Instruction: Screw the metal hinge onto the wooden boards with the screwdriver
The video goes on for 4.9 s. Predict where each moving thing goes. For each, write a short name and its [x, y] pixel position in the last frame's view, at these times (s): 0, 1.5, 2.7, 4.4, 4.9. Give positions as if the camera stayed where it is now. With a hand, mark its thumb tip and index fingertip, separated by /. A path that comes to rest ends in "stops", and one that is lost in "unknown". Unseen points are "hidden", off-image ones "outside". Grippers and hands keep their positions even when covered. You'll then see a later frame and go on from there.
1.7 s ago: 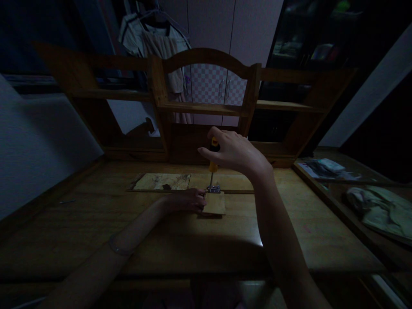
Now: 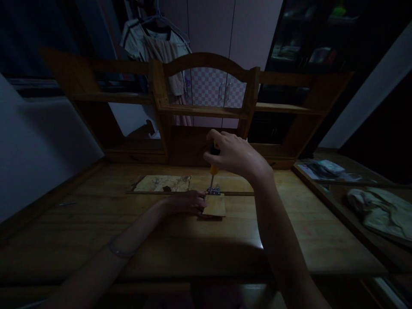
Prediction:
yellow and black screwdriver: [214, 169] [213, 167] [217, 166] [258, 156] [248, 157]
right hand: [208, 153]/[210, 143] [211, 149]/[213, 142] [219, 150]/[215, 147] [270, 136]/[261, 129] [256, 138]/[248, 131]

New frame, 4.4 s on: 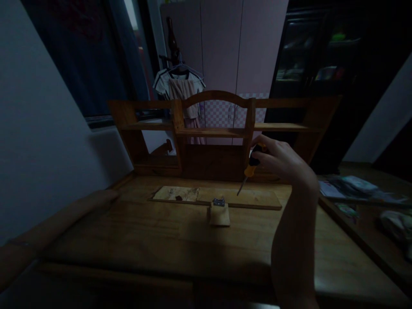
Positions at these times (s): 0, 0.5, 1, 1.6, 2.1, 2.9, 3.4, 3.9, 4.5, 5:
yellow and black screwdriver: [250, 170] [242, 171] [239, 172] [239, 173] [239, 173] [239, 173] [232, 175] [226, 176] stops
right hand: [258, 154]/[251, 148] [248, 156]/[242, 150] [243, 157]/[238, 152] [243, 157]/[238, 152] [243, 157]/[239, 152] [244, 157]/[240, 153] [234, 160]/[230, 156] [229, 162]/[224, 158] stops

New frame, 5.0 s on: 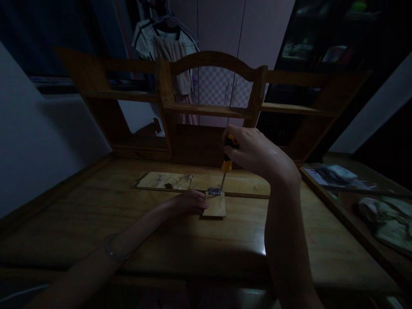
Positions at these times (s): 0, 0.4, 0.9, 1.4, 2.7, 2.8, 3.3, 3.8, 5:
right hand: [232, 147]/[225, 143] [231, 147]/[224, 142] [233, 146]/[227, 142] [233, 146]/[226, 142] [227, 146]/[228, 140] [226, 147]/[225, 141] [222, 146]/[225, 142] [219, 146]/[221, 144] [214, 138]/[225, 146]

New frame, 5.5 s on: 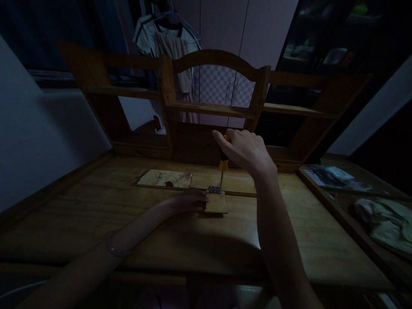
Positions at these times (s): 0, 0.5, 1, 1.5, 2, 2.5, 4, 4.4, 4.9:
right hand: [218, 133]/[228, 146] [218, 138]/[225, 142] [221, 144]/[226, 143] [217, 149]/[227, 141] [212, 149]/[224, 144] [215, 149]/[222, 143] [216, 145]/[222, 141] stops

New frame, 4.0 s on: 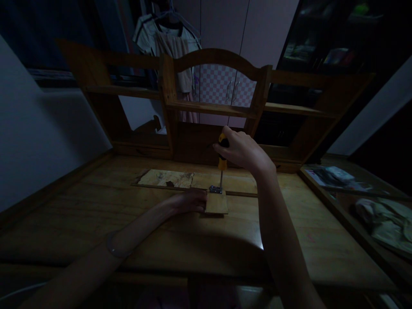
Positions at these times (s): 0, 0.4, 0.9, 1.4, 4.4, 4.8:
right hand: [217, 145]/[224, 141] [218, 145]/[225, 140] [218, 144]/[225, 140] [227, 148]/[232, 143] [223, 143]/[225, 145] [217, 142]/[220, 144]

